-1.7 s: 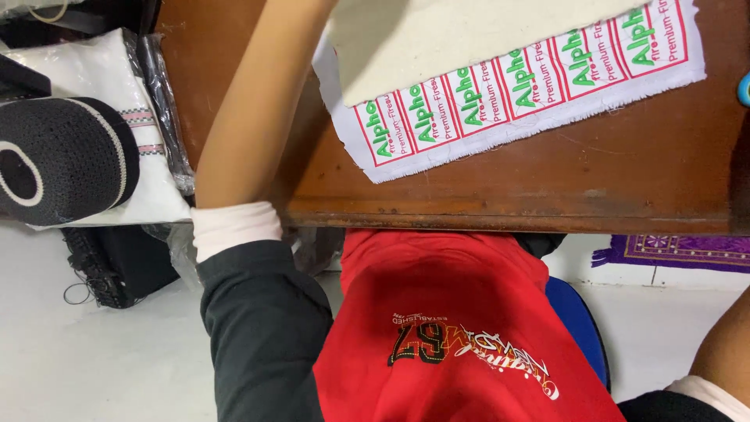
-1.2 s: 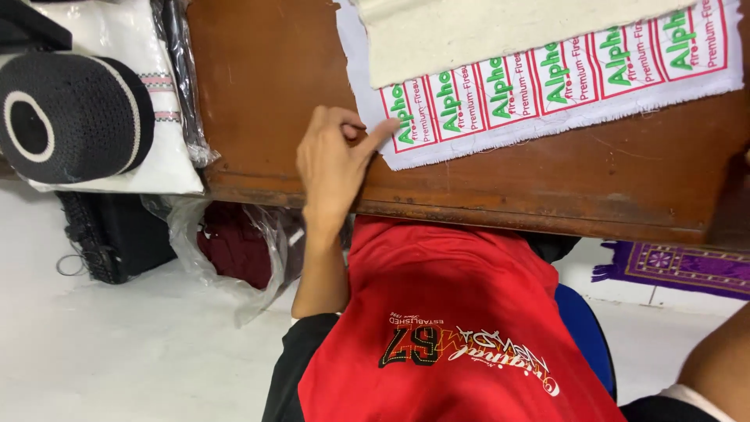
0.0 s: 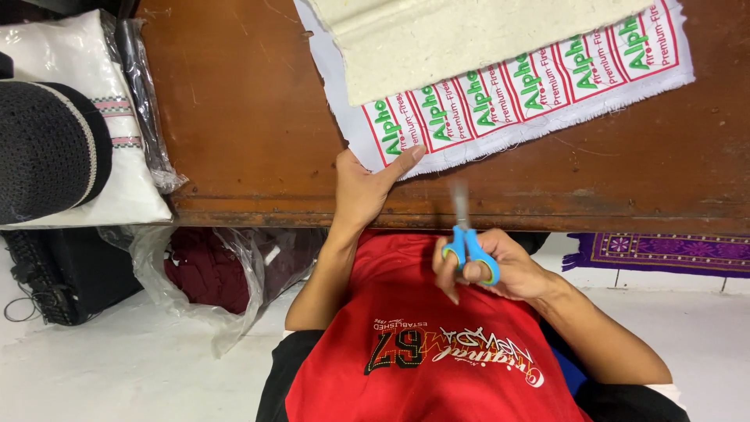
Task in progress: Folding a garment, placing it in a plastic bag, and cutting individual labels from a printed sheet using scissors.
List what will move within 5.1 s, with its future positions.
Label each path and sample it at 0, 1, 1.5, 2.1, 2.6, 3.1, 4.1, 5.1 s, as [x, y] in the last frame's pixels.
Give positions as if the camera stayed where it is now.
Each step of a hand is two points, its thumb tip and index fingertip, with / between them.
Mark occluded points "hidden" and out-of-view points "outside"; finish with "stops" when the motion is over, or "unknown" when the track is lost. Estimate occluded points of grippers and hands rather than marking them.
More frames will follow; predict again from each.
blue-handled scissors: [464, 237] [455, 221] [452, 208] [456, 211] [468, 206] [478, 201] [460, 211] [469, 190]
white sheet of printed Alpha labels: [510, 91] [512, 92] [512, 92] [517, 96] [521, 99] [523, 102] [492, 129] [522, 97]
left hand: [429, 152]/[413, 136] [428, 150]/[415, 135] [434, 159]/[422, 142] [441, 169]/[430, 149] [443, 174]/[430, 148] [448, 172]/[435, 139] [432, 203]/[421, 182] [455, 170]/[441, 146]
right hand: [458, 272]/[446, 293] [441, 253]/[446, 274] [437, 240]/[444, 262] [440, 244]/[447, 259] [467, 245]/[477, 234] [470, 240]/[500, 237] [444, 261]/[468, 248] [479, 214]/[499, 205]

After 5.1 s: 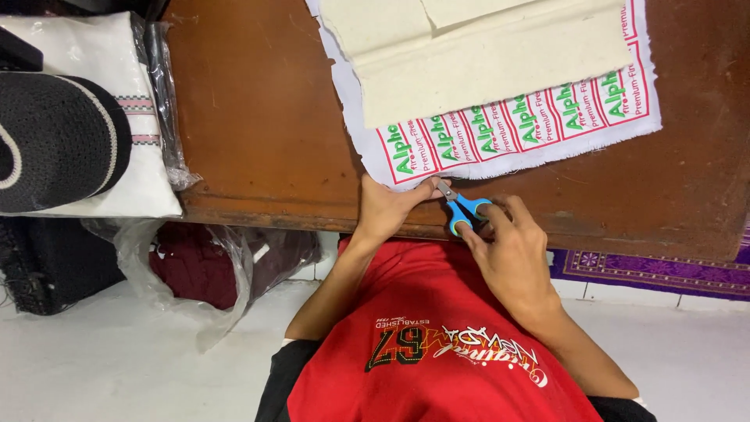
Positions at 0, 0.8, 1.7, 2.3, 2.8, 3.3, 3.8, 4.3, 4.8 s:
blue-handled scissors: [457, 204] [459, 237] [450, 227] [451, 225] [451, 232] stops
left hand: [444, 183]/[433, 160] [434, 184]/[428, 185] [448, 202]/[427, 179] [444, 198]/[428, 176] [448, 198]/[430, 178] [438, 197]/[427, 177] [442, 199]/[425, 178] [444, 196]/[428, 176] [440, 198]/[420, 176]
right hand: [462, 224]/[481, 217] [457, 263]/[448, 266] [445, 256]/[442, 256] [448, 251]/[454, 256] [442, 260]/[446, 263] [446, 264]/[451, 270] stops

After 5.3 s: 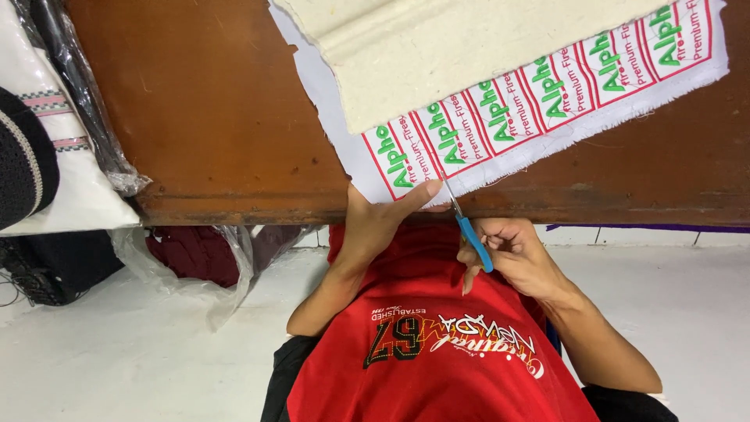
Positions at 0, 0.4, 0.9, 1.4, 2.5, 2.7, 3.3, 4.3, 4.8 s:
blue-handled scissors: [464, 223] [463, 220] [461, 219] [454, 222] [446, 224] [446, 223] [446, 220] [445, 213] [444, 209]
white sheet of printed Alpha labels: [523, 100] [523, 101] [525, 102] [520, 107] [516, 113] [517, 114] [517, 116] stops
left hand: [456, 190]/[421, 156] [453, 189]/[425, 155] [455, 196]/[427, 156] [438, 184]/[414, 152] [438, 192]/[413, 154] [437, 196]/[414, 160] [438, 195]/[413, 159] [440, 201]/[414, 162] [437, 205]/[414, 162]
right hand: [466, 250]/[473, 257] [462, 251]/[471, 258] [461, 249]/[467, 253] [453, 250]/[458, 259] [442, 247]/[449, 260] [442, 248]/[449, 258] [446, 245]/[451, 256] [445, 239]/[451, 250] [442, 235]/[448, 249]

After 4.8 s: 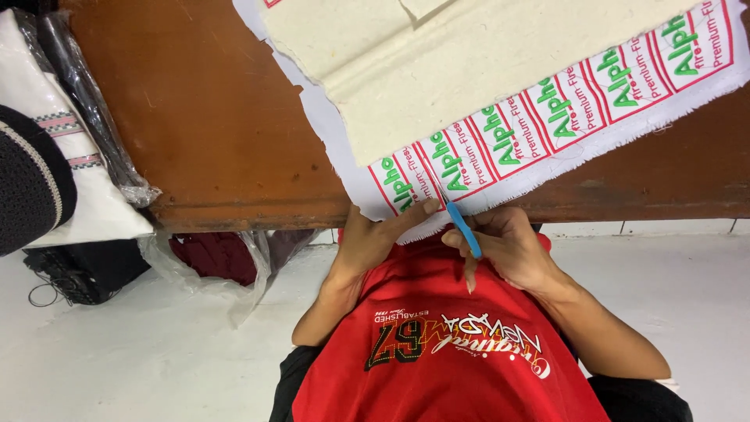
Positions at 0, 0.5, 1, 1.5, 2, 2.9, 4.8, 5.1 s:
blue-handled scissors: [454, 211] [453, 206] [451, 203] [454, 202] [458, 200] [457, 195] [454, 177] [451, 179]
white sheet of printed Alpha labels: [527, 120] [530, 122] [528, 123] [527, 124] [501, 71] stops
cream backing cloth: [471, 54] [471, 54] [471, 54] [471, 54] [465, 57] [410, 10] hidden outside
left hand: [445, 210]/[421, 165] [442, 219]/[427, 175] [440, 219]/[427, 176] [438, 248]/[435, 223] [375, 162]/[376, 136] [368, 72]/[298, 18] unknown
right hand: [452, 237]/[459, 251] [450, 237]/[445, 221] [454, 235]/[447, 221] [452, 232]/[446, 223] [462, 222]/[445, 216] [460, 218]/[464, 238] [448, 201]/[456, 212] [446, 208]/[453, 218]

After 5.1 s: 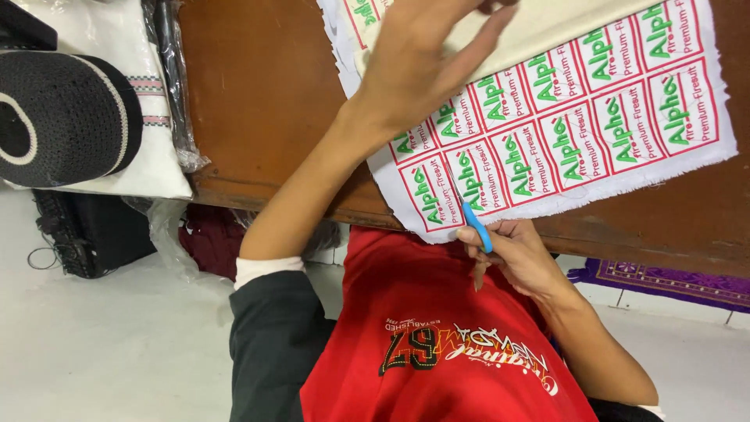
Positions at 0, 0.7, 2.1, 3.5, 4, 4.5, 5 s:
blue-handled scissors: [466, 210] [478, 225] [477, 225] [474, 223] [473, 222] [472, 218] [469, 215]
white sheet of printed Alpha labels: [534, 108] [535, 120] [538, 124] stops
cream backing cloth: [521, 28] [461, 68] stops
left hand: [485, 36]/[493, 1] [439, 202]/[427, 186] [451, 198]/[445, 194] stops
right hand: [459, 235]/[464, 247] [474, 250]/[476, 260] [472, 251]/[474, 256] [470, 252]/[475, 259] [469, 250]/[473, 259] [466, 245]/[471, 256] [463, 241]/[473, 255]

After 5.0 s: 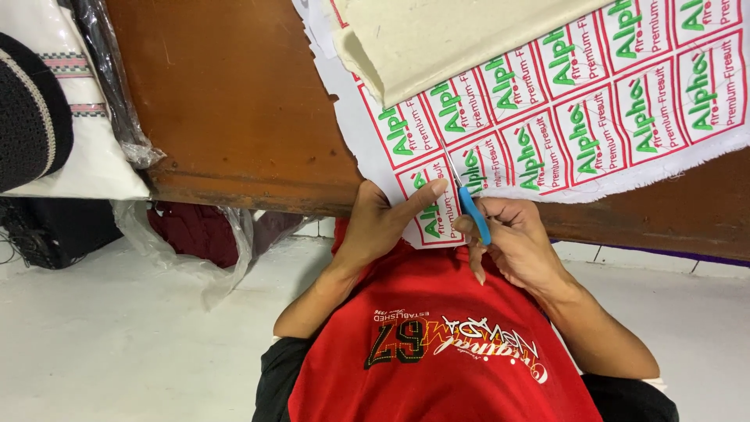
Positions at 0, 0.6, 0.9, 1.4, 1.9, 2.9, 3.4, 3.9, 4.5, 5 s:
blue-handled scissors: [465, 196] [464, 194] [463, 193] [506, 267] [514, 165] [484, 159] stops
white sheet of printed Alpha labels: [546, 96] [548, 99] [546, 98] [547, 94] [539, 77] [493, 99] [487, 106] [485, 113] stops
left hand: [448, 184]/[444, 173] [449, 186]/[444, 170] [448, 187]/[444, 170] [436, 186]/[438, 174] [426, 184]/[425, 160] [432, 199]/[433, 163] [430, 205]/[436, 159] [430, 208]/[441, 165] [429, 210]/[440, 166] [424, 204]/[428, 165]
right hand: [459, 225]/[470, 238] [456, 222]/[467, 236] [456, 219]/[466, 236] [505, 310]/[538, 300] [535, 190]/[551, 198] [507, 179]/[538, 168] [513, 177]/[553, 148] [517, 174]/[544, 158] [520, 167]/[545, 147] [522, 170]/[546, 157]

